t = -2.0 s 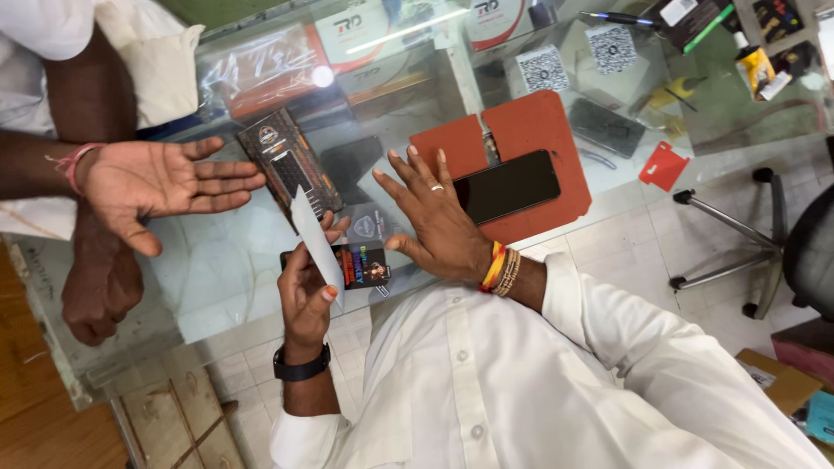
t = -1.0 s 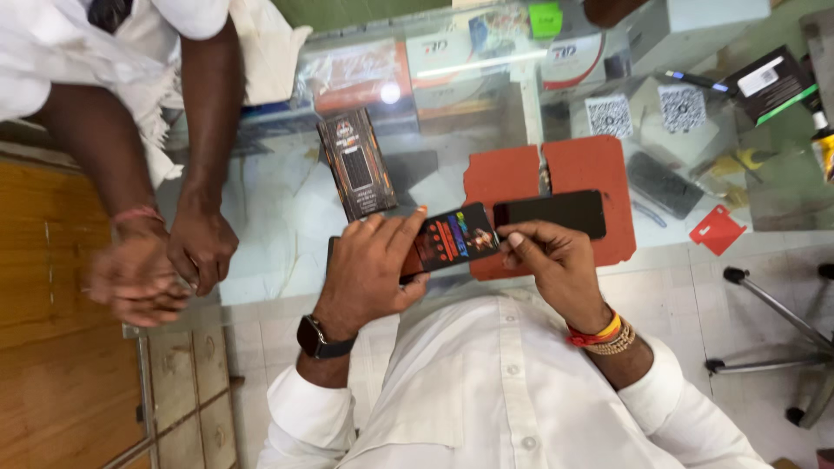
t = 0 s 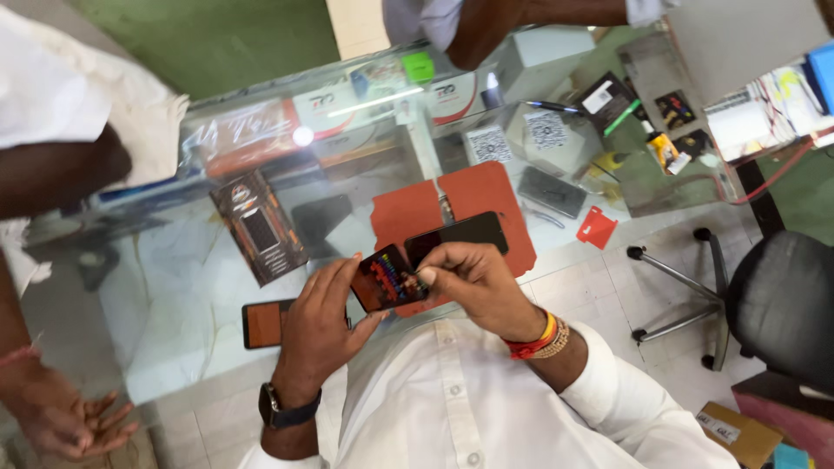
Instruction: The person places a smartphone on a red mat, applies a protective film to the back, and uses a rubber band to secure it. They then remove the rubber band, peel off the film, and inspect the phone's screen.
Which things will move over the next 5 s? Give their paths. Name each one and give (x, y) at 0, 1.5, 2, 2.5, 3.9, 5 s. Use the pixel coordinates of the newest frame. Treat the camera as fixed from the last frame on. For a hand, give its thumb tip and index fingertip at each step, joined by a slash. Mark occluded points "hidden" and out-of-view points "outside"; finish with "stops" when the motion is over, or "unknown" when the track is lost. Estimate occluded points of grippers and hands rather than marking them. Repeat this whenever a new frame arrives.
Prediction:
black-rimmed glass screen protector: (384, 280) (386, 248) (450, 249) stops
colourful printed backing film: (388, 279) (479, 135) stops
left hand: (384, 315)/(359, 253) (380, 293)/(337, 239) (423, 288)/(411, 224) (432, 290)/(421, 226) (426, 290)/(409, 230) (426, 293)/(410, 235)
right hand: (426, 271)/(418, 276) (532, 135)/(536, 143) (493, 275)/(498, 186) (494, 262)/(501, 180) stops

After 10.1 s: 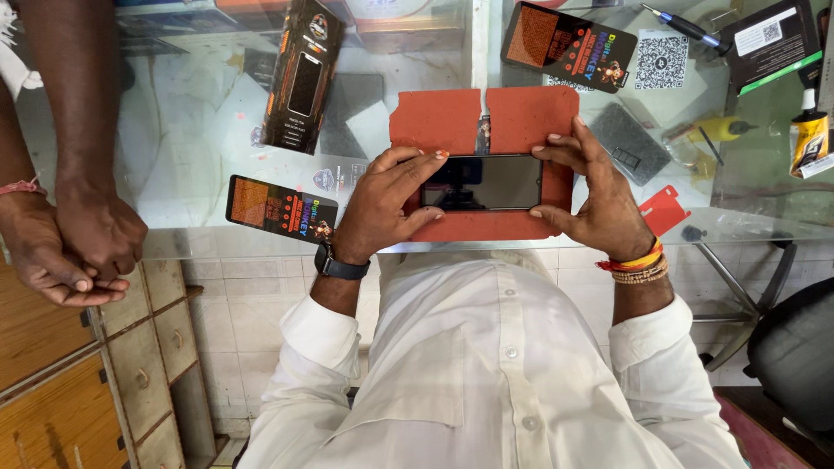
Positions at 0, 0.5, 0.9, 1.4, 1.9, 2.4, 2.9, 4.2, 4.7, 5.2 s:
left hand: (444, 219)/(444, 156) (444, 219)/(444, 154) (444, 219)/(447, 153) (440, 232)/(434, 138) (382, 203)/(389, 107) (400, 192)/(385, 122) (402, 162)/(389, 137) (390, 152)/(381, 129) (392, 153)/(385, 130) (385, 169)/(392, 137)
right hand: (531, 215)/(574, 116) (533, 213)/(577, 113) (534, 212)/(577, 113) (528, 216)/(585, 111) (546, 217)/(618, 97) (655, 178)/(633, 171) (581, 166)/(579, 152) (581, 165)/(583, 162) (587, 159)/(592, 157) (583, 158)/(585, 158)

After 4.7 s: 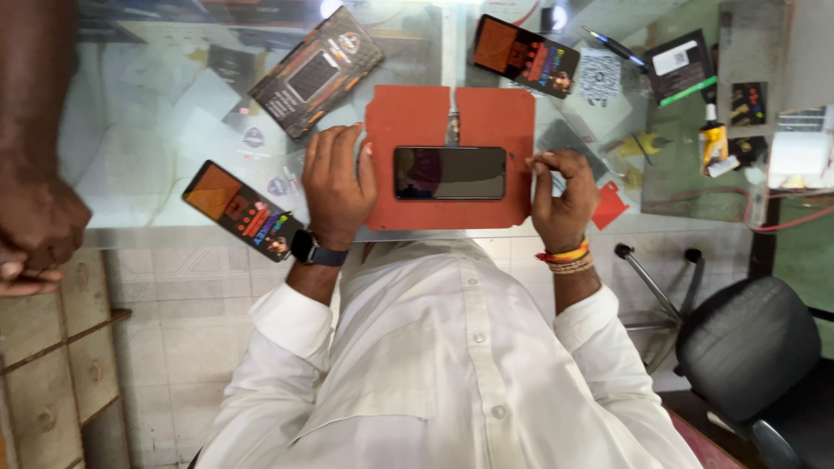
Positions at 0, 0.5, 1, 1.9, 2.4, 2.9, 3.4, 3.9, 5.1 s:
black smartphone: (450, 173) (450, 173) (450, 173) (450, 173) (455, 172) (455, 173) (470, 146) (465, 146) (450, 128)
left hand: (363, 147)/(358, 124) (356, 163)/(364, 130) (362, 173)/(367, 144) (362, 174)/(363, 147) (437, 179)/(438, 135) (443, 182)/(444, 148) (457, 155)/(442, 143) (459, 158)/(445, 147) (447, 123)/(448, 97)
right hand: (541, 160)/(546, 157) (537, 159)/(539, 159) (535, 162)/(536, 165) (545, 167)/(538, 174) (560, 196)/(550, 205) (536, 200)/(540, 187) (487, 155)/(496, 122) (479, 145)/(485, 136) (464, 147)/(473, 143)

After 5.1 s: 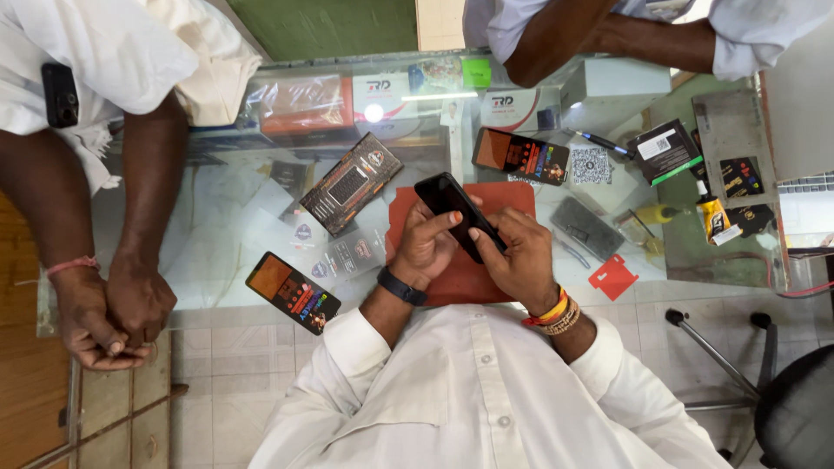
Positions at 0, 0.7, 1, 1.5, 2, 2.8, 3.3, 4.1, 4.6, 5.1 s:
left hand: (459, 213)/(459, 192) (459, 206)/(448, 180) (460, 208)/(447, 177) (462, 211)/(448, 171) (462, 213)/(448, 170) (464, 214)/(452, 171) (465, 214)/(453, 171) (462, 213)/(450, 169) (462, 205)/(449, 166) (453, 212)/(446, 174)
right hand: (475, 232)/(483, 228) (471, 236)/(480, 210) (470, 236)/(477, 211) (473, 237)/(481, 216) (473, 239)/(479, 217) (475, 240)/(481, 217) (476, 239)/(482, 218) (473, 242)/(482, 217) (478, 246)/(499, 204) (488, 250)/(493, 238)

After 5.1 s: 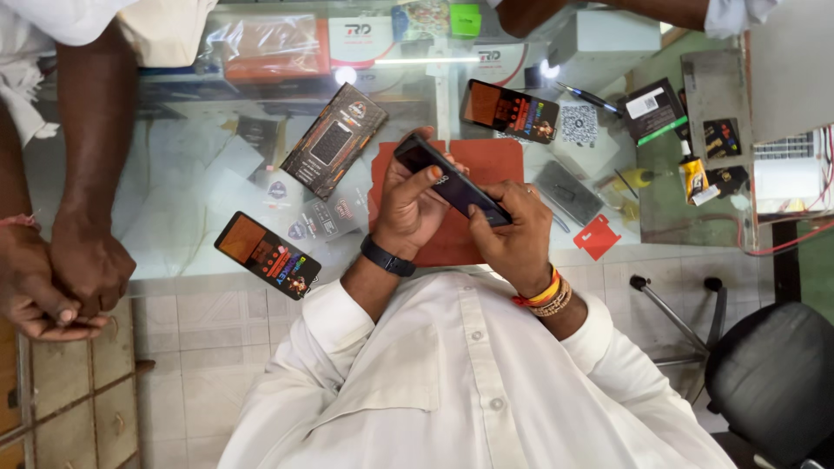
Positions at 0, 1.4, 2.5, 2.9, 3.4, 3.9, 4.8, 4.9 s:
black smartphone: (452, 181) (448, 176) (454, 163) (460, 172) (443, 185) (437, 186) stops
left hand: (439, 170)/(432, 130) (426, 145)/(438, 153) (461, 168)/(455, 151) (463, 181)/(460, 163) (445, 188)/(443, 175) (425, 179)/(418, 159) (428, 190)/(420, 157) (426, 189)/(420, 158)
right hand: (475, 210)/(480, 197) (480, 188)/(468, 189) (469, 195)/(454, 182) (466, 197)/(452, 180) (456, 197)/(453, 184) (461, 203)/(469, 192) (456, 216)/(466, 208) (453, 219)/(465, 210)

